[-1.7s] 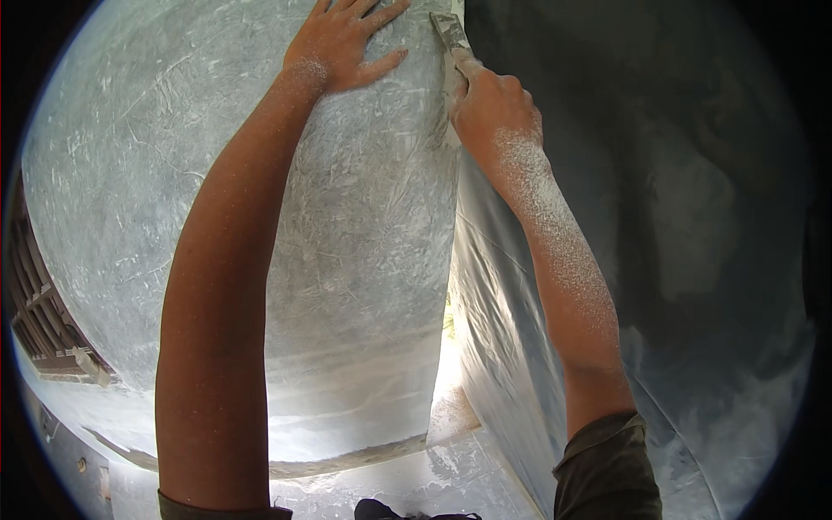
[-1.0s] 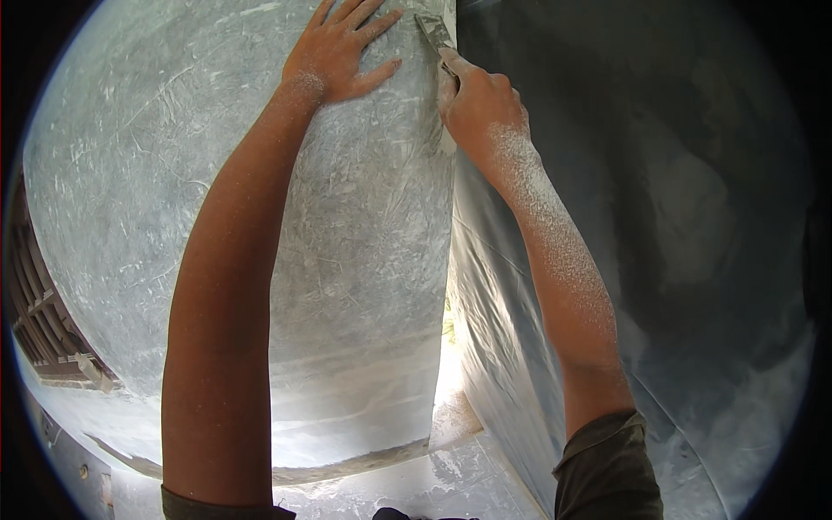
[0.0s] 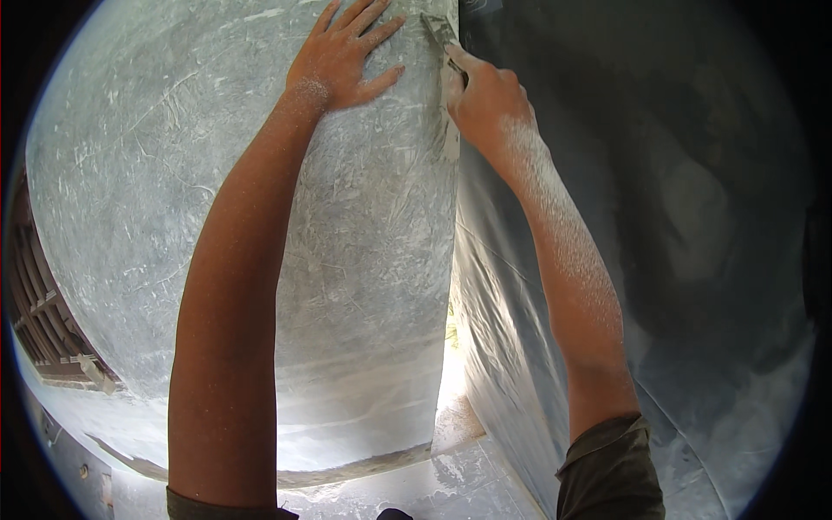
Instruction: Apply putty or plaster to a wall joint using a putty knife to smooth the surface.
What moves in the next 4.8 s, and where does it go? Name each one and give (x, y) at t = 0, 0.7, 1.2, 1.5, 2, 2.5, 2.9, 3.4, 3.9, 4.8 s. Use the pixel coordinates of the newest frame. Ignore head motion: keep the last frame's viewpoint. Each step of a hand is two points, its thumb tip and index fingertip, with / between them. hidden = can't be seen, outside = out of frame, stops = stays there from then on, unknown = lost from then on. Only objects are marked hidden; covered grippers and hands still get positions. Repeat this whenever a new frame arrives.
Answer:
metal putty knife with dark handle: (447, 47) (445, 46) (447, 25) (447, 36) (448, 18) (454, 33) (452, 15) (445, 12) (440, 28) outside
right hand: (457, 76)/(452, 53) (447, 75)/(447, 54) (449, 52)/(449, 34) (451, 61)/(450, 43) (454, 51)/(455, 31) (455, 60)/(459, 40) (452, 40)/(457, 26) (445, 38)/(452, 17) (442, 51)/(448, 28) (448, 9)/outside

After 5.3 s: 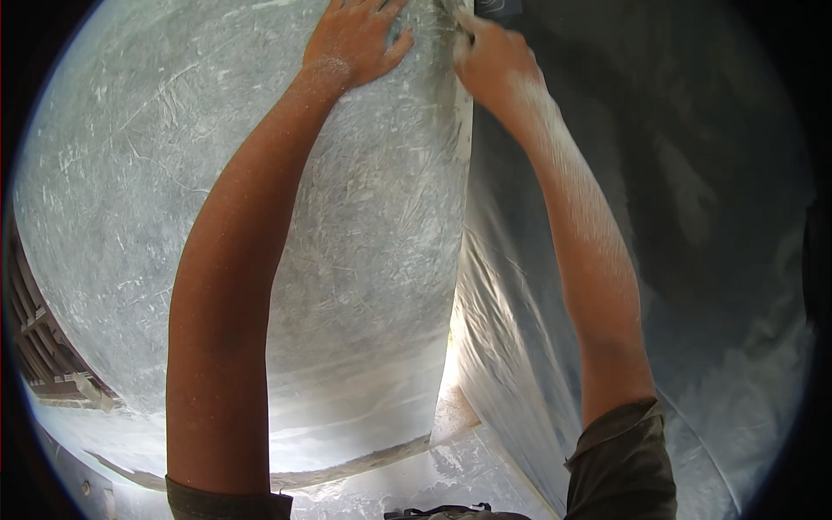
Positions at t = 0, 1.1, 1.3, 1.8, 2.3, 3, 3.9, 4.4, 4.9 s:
metal putty knife with dark handle: (458, 16) (483, 15) (485, 12) outside (477, 30) (475, 2) (470, 33) outside outside
left hand: (400, 35)/outside (433, 47)/outside unknown
right hand: (459, 37)/(456, 17) (495, 44)/(491, 22) (494, 46)/(491, 20) (499, 20)/(495, 3) (489, 59)/(484, 36) (486, 29)/(480, 7) (477, 60)/(471, 41) (492, 23)/(485, 6) outside

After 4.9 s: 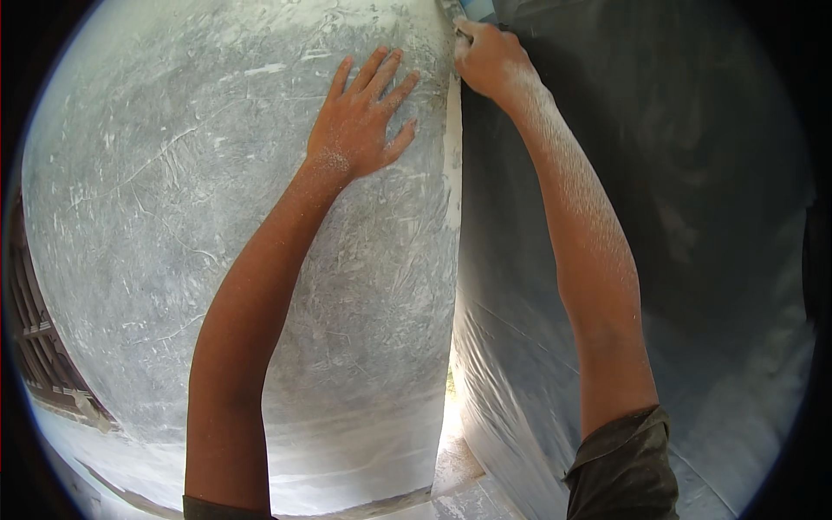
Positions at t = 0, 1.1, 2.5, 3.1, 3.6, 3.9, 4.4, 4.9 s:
metal putty knife with dark handle: (458, 19) (442, 8) (444, 0) (434, 7) outside (423, 31) (424, 6) outside
right hand: (463, 46)/(459, 28) (450, 28)/(446, 12) (450, 17)/(444, 6) (443, 17)/(442, 5) (444, 1)/outside (430, 37)/(428, 23) (430, 25)/(427, 10) (439, 3)/outside

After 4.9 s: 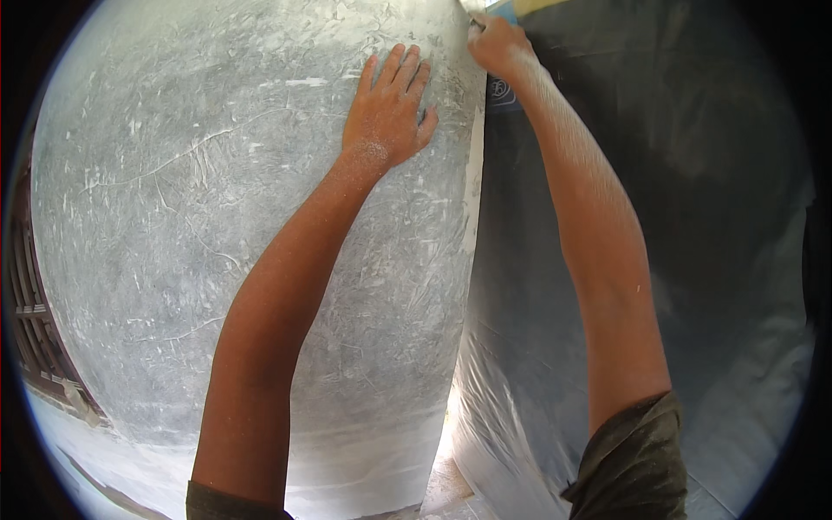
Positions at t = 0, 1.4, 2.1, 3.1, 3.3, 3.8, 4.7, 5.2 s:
metal putty knife with dark handle: (471, 16) (477, 38) (473, 71) (465, 92) (472, 73) (463, 104) (451, 189) (453, 292)
left hand: (422, 106)/(419, 63) (423, 125)/(425, 80) (430, 126)/(432, 81) (419, 143)/(424, 99) (426, 148)/(431, 104) (421, 147)/(417, 106) (410, 200)/(411, 158) (420, 260)/(430, 222)
right hand: (469, 36)/(467, 22) (468, 65)/(469, 47) (475, 103)/(475, 81) (470, 117)/(468, 91) (471, 100)/(471, 76) (460, 128)/(459, 98) (448, 231)/(451, 195) (450, 325)/(456, 292)

